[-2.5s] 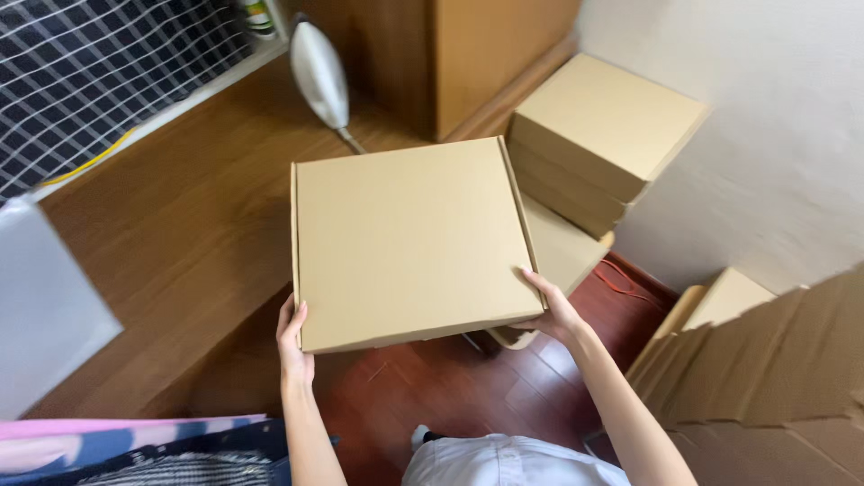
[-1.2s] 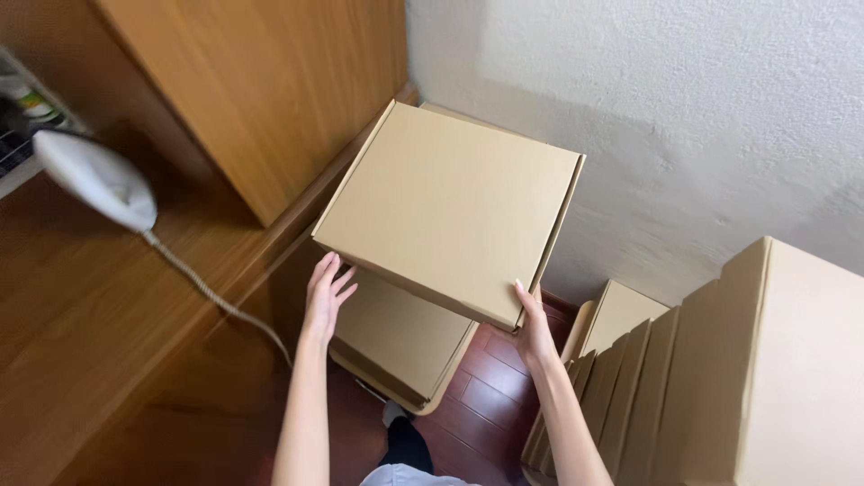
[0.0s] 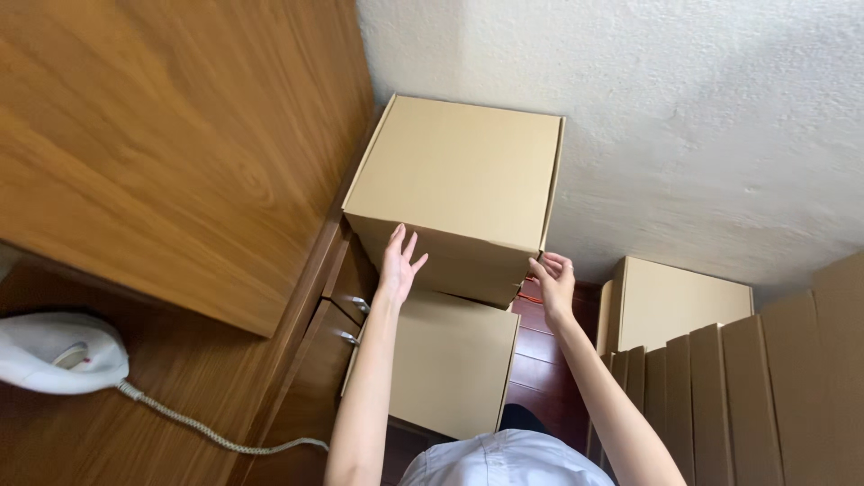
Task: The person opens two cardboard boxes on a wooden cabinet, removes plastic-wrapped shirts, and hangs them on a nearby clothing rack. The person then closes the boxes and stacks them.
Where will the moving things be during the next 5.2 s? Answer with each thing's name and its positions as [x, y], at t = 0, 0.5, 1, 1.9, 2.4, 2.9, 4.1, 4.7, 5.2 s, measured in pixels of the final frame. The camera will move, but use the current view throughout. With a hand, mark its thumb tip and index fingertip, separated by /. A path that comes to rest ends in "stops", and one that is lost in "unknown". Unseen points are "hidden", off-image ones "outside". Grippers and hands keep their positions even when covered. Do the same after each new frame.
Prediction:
brown cardboard box: [456, 173] [460, 170] [472, 214] stops
brown cardboard box: [439, 362] [439, 362] [439, 362] [440, 350] [444, 344] [448, 349] [470, 361] [489, 391] [499, 419]
left hand: [403, 227]/[401, 222] [407, 224]/[409, 218] [371, 283]/[378, 272] [370, 316]/[375, 311] [378, 311]/[384, 306] [378, 327]/[385, 320] [371, 354]/[377, 344] [371, 376]/[369, 365] [339, 433]/[324, 419]
right hand: [529, 259]/[547, 256] [528, 260]/[544, 260] [532, 322]/[537, 328] [485, 354]/[504, 367] [479, 348]/[500, 359] [487, 354]/[501, 363] [511, 358]/[527, 365] [561, 371]/[556, 378] [601, 386]/[579, 380]

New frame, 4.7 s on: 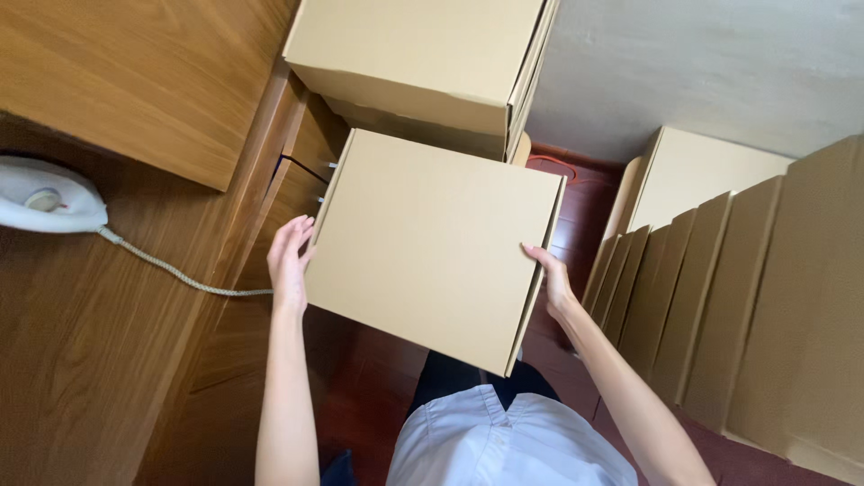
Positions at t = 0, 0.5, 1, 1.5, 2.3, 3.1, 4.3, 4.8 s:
brown cardboard box: [432, 250] [421, 245] [341, 273] [225, 341] [142, 353] [64, 361] [18, 384] outside
left hand: [298, 226]/[304, 217] [254, 273]/[244, 260] [82, 415]/[147, 374] outside outside outside outside outside
right hand: [527, 239]/[527, 248] [548, 248]/[536, 245] [477, 258]/[472, 245] [240, 364]/[260, 360] [135, 330]/[138, 331] [3, 316]/[19, 322] outside outside

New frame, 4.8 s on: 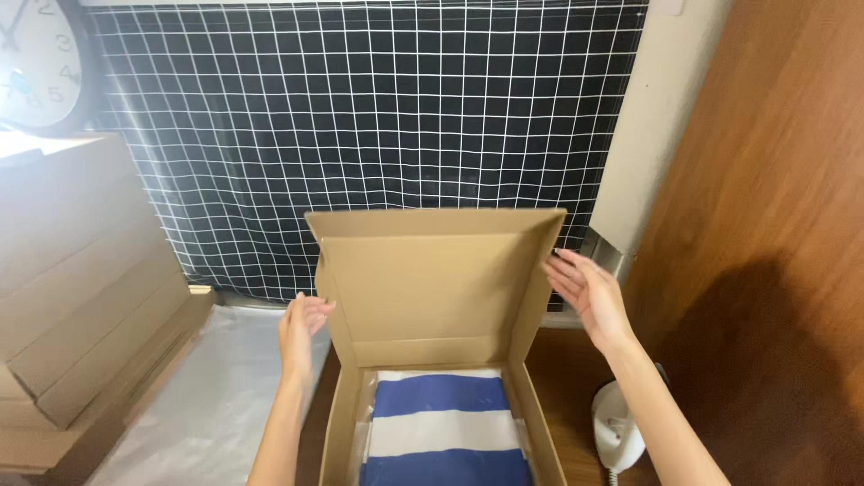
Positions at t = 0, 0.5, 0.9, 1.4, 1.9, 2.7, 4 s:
clear plastic zip bag: [440, 432] [440, 432] [440, 432] [440, 432] [443, 438] [442, 457] [443, 469]
blue and white striped shirt: [440, 432] [440, 432] [440, 432] [440, 432] [443, 438] [442, 457] [443, 460]
left hand: [299, 295]/[322, 302] [327, 271]/[341, 274] [316, 328]/[330, 327] [366, 457]/[363, 452] outside/[359, 482] outside outside/[369, 469]
right hand: [576, 256]/[559, 249] [552, 276]/[545, 272] [554, 337]/[545, 330] [525, 461]/[518, 453] outside/[516, 474] outside outside/[513, 479]

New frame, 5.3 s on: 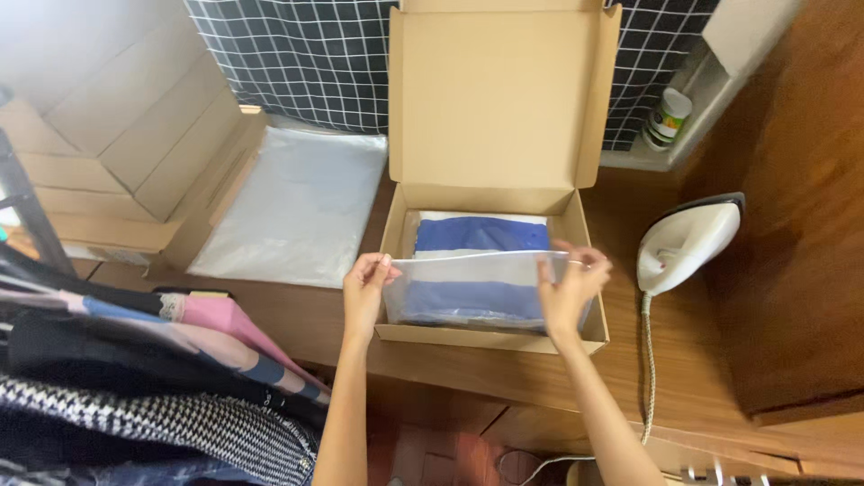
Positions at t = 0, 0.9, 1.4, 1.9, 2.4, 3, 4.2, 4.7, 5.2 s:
clear plastic zip bag: [483, 274] [476, 275] [482, 275] [493, 277] [493, 280] [494, 284] [487, 274] [472, 277] [582, 247]
blue and white striped shirt: [481, 270] [482, 266] [483, 267] [491, 273] [496, 274] [495, 273] [484, 267] [468, 268] [512, 234]
left hand: [386, 258]/[391, 260] [576, 267]/[570, 267] [556, 257]/[552, 259] [407, 250]/[404, 256] [445, 261]/[445, 254] [478, 281]/[467, 290] [440, 242]/[442, 230] [399, 252]/[406, 247] [387, 222]/[382, 214]
right hand: [541, 262]/[555, 245] [577, 270]/[573, 284] [586, 266]/[581, 268] [605, 262]/[598, 271] [604, 265]/[595, 272] [619, 278]/[611, 284] [478, 319]/[476, 284] [457, 301]/[463, 291] [548, 245]/[538, 243]

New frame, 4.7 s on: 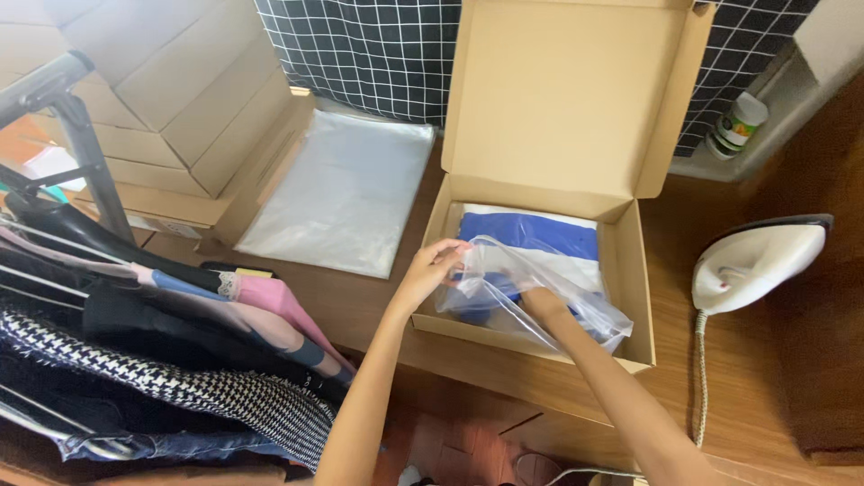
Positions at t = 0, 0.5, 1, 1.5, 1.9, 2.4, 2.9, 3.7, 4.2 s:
clear plastic zip bag: [533, 281] [644, 257] [606, 293] [541, 259] [502, 250] [539, 272] [546, 294] stops
blue and white striped shirt: [527, 270] [568, 237] [583, 278] [722, 293] outside outside [734, 466] outside outside
left hand: [464, 250]/[470, 245] [454, 218]/[446, 209] [493, 202]/[497, 206] [418, 186]/[419, 192] [393, 187]/[392, 195] [459, 224]/[457, 213] [662, 398]/[679, 284] outside outside
right hand: [512, 303]/[518, 293] [606, 252]/[595, 248] [634, 276]/[637, 268] [787, 305]/[777, 300] outside outside [723, 410]/[718, 360] outside outside

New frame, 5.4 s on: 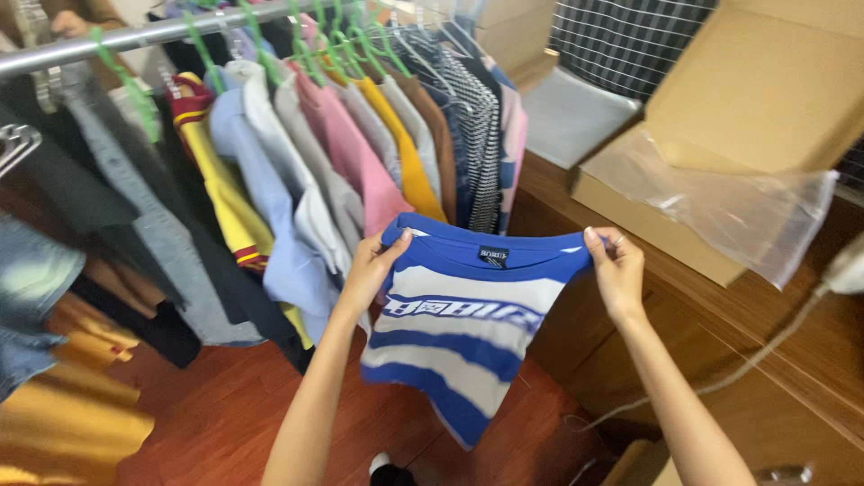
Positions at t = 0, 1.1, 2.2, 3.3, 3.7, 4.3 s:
blue and white striped shirt: [459, 324] [112, 378] [21, 353] [36, 333] [73, 360] [146, 417]
silver metal hanger: hidden outside outside outside outside [72, 238]
left hand: [418, 232]/[424, 243] outside outside outside outside [102, 370]/[101, 366]
right hand: [585, 230]/[579, 232] [164, 236]/[176, 250] [4, 233]/[20, 250] [62, 209]/[78, 222] [73, 240]/[82, 259] [56, 227]/[79, 241]

